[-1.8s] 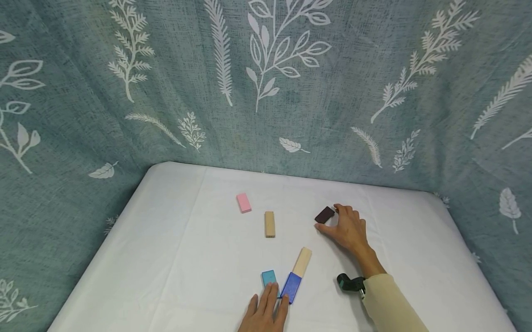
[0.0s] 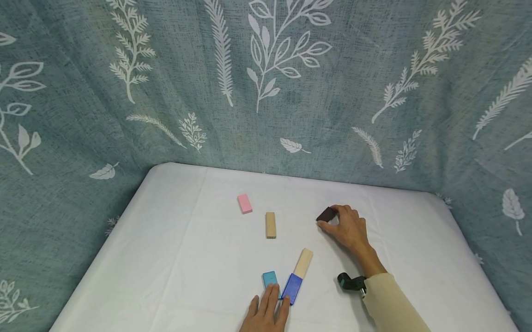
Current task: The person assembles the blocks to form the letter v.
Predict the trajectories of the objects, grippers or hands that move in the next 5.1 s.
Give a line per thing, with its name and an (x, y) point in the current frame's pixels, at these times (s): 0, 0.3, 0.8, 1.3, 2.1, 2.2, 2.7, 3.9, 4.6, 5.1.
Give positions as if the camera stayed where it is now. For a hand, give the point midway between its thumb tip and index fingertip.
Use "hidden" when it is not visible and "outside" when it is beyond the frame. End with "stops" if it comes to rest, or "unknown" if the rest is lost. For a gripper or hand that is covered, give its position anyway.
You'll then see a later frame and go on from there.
dark brown block: (326, 215) (326, 216) (324, 219) (321, 222) (317, 231) (317, 232) (315, 236) stops
right hand: (330, 213) (330, 214) (328, 217) (325, 220) (321, 229) (321, 230) (318, 233) stops

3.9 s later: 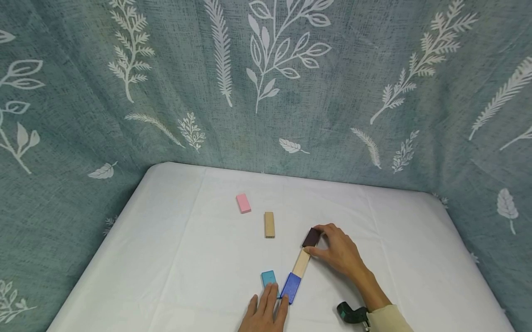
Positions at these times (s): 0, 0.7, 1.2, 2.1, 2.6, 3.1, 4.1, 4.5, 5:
right hand: (315, 235) (314, 236) (315, 236) (315, 236) (314, 235) (311, 242) (302, 254) (298, 256) (296, 259)

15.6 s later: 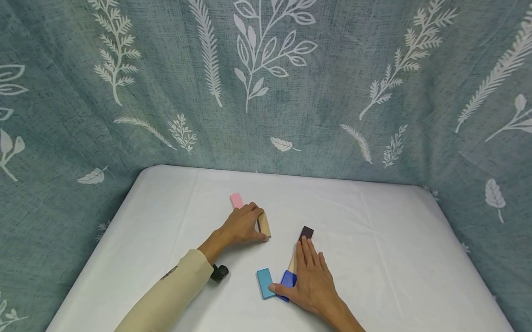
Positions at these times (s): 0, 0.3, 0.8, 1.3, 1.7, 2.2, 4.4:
tan wooden block: (264, 224) (263, 226) (261, 228) (260, 234) (259, 240) (259, 247) (259, 254)
left hand: (271, 223) (271, 224) (269, 226) (268, 232) (267, 237) (267, 244) (267, 252)

